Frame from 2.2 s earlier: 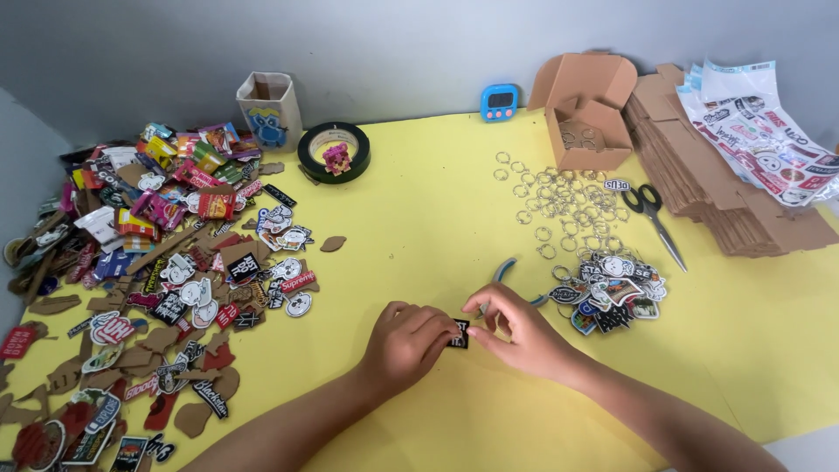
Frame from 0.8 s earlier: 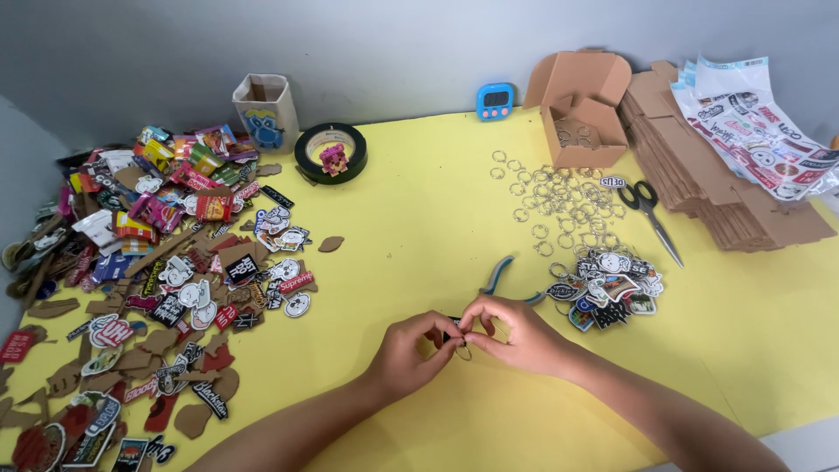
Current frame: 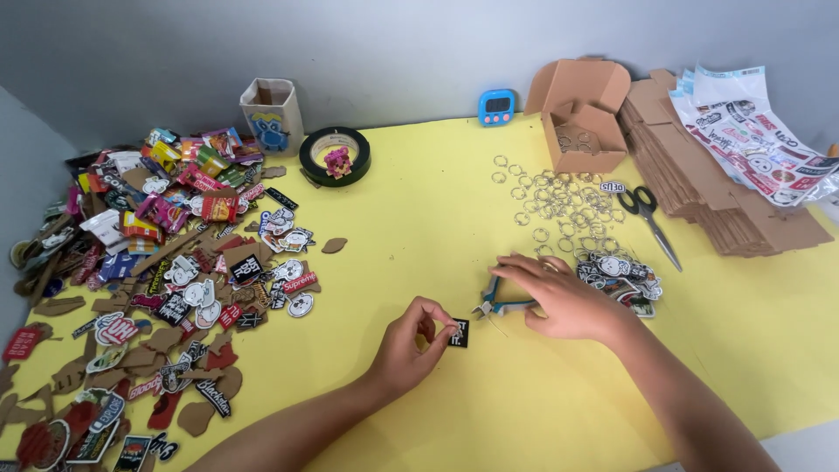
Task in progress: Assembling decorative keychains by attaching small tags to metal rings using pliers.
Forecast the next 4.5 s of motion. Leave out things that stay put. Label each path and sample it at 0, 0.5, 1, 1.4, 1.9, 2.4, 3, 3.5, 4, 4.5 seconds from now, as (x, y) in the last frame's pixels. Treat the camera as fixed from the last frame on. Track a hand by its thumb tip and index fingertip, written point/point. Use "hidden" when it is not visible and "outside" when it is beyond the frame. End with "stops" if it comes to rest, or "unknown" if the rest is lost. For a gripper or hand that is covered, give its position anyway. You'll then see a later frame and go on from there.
blue-handled pliers: (497, 303) (496, 287) (483, 320) (484, 321) (484, 321) (483, 327) (486, 335) (491, 328) (482, 318) (494, 280)
metal key ring with chain: (442, 330) (441, 330) (437, 326) (440, 325) (446, 331) (433, 341) (437, 348) (432, 344) (430, 339) (446, 334)
left hand: (451, 329)/(445, 324) (448, 328)/(443, 323) (445, 328)/(433, 321) (447, 330)/(437, 317) (446, 327)/(452, 334) (441, 335)/(427, 351) (449, 347)/(436, 361) (445, 338)/(432, 355) (444, 332)/(434, 351) (446, 323)/(456, 338)
right hand: (531, 309)/(492, 272) (511, 301)/(499, 274) (486, 323)/(490, 306) (488, 320)/(492, 307) (491, 318)/(492, 310) (489, 322)/(490, 314) (485, 309)/(493, 316) (497, 306)/(494, 307) (486, 321)/(487, 302) (487, 302)/(487, 265)

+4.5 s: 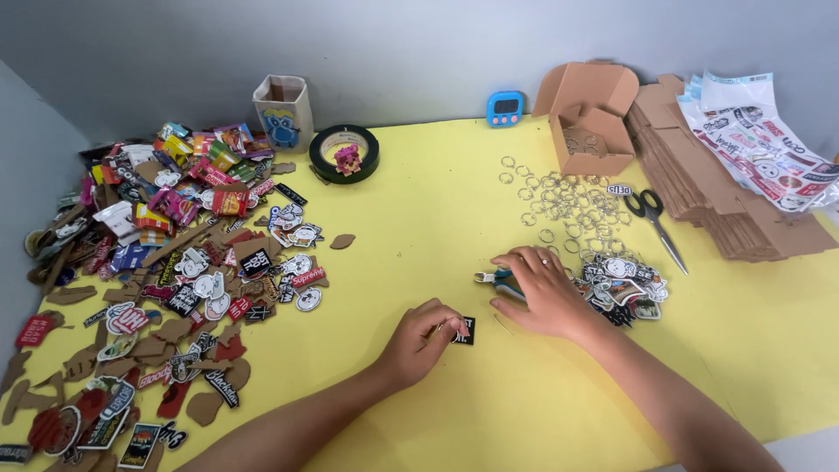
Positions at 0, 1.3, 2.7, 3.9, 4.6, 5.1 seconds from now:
metal key ring with chain: (455, 330) (470, 322) (466, 322) (480, 311) (473, 318) (474, 318)
left hand: (455, 320)/(465, 335) (467, 329)/(460, 311) (468, 325)/(462, 311) (456, 335)/(451, 311) (455, 328)/(456, 323) (455, 328)/(456, 326)
right hand: (495, 301)/(496, 264) (473, 320)/(472, 317) (474, 321)/(469, 321) (482, 312)/(477, 307) (469, 317)/(468, 315) (471, 317)/(469, 314)

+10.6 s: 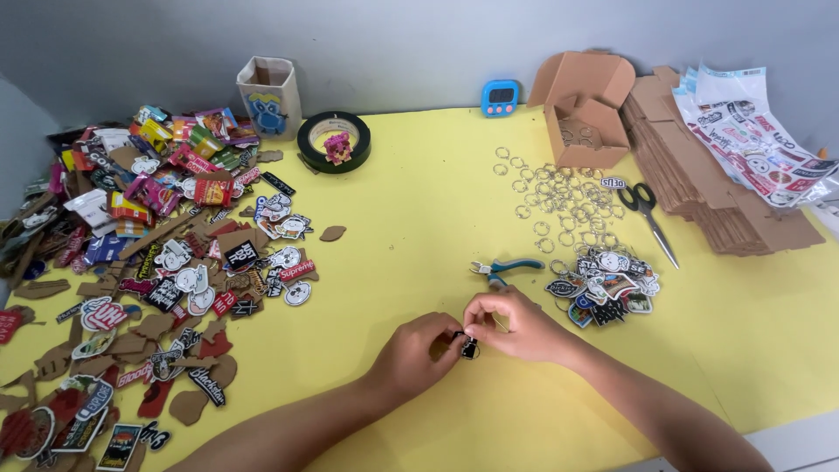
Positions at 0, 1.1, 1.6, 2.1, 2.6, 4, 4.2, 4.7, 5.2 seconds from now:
blue-handled pliers: (496, 269) (496, 269) (496, 269) (496, 269) (496, 269) (499, 312) (492, 326) stops
metal key ring with chain: (472, 350) (464, 335) stops
left hand: (460, 341)/(456, 344) (451, 327)/(459, 327) (453, 332)/(457, 329) (455, 330)/(457, 331) (458, 329)/(457, 334) stops
right hand: (467, 330)/(469, 333) (465, 324)/(470, 324) (467, 322)/(468, 321) (465, 323)/(469, 326) (468, 326)/(479, 332) (508, 319)/(492, 306) (503, 329)/(487, 315) stops

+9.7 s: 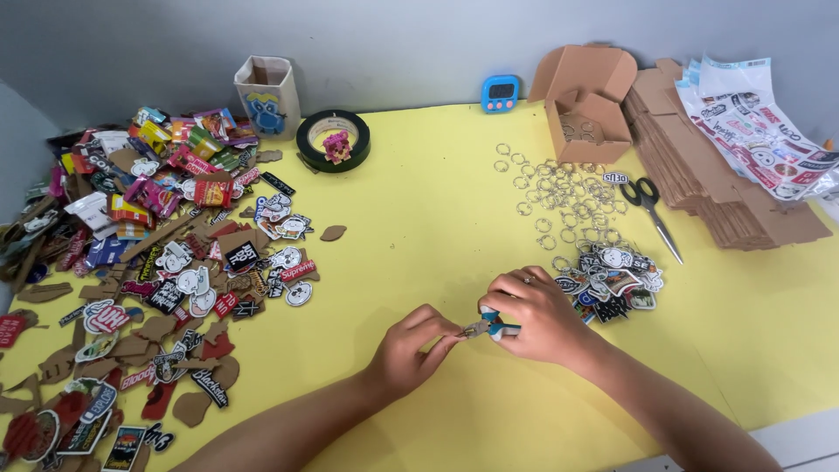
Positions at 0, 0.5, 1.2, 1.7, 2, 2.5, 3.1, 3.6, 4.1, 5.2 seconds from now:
black square JUST DO IT tag: (458, 336) (459, 336) (460, 337) (467, 343) (468, 354) (470, 363) (469, 365) (469, 363) (463, 345) (456, 337)
blue-handled pliers: (493, 325) (492, 326) (494, 327) (495, 328) (495, 332) (492, 339) (490, 341) (490, 340) (488, 287) (487, 284)
metal key ring with chain: (464, 336) (465, 336) (467, 339) (471, 351) (472, 366) (473, 376) (472, 379) (471, 378) (470, 360) (484, 320)
left hand: (456, 336)/(462, 337) (456, 336)/(461, 337) (459, 337)/(461, 340) (466, 343)/(466, 345) (469, 350)/(464, 352) (470, 357)/(466, 358) (469, 359)/(467, 362) (470, 358)/(467, 359) (464, 340)/(459, 343) (457, 329)/(463, 316)
right hand: (500, 319)/(489, 312) (494, 316)/(492, 315) (503, 310)/(498, 315) (504, 312)/(496, 315) (498, 318)/(488, 319) (489, 326)/(486, 326) (489, 326)/(488, 330) (485, 327)/(486, 326) (473, 303)/(483, 257) (492, 303)/(480, 310)

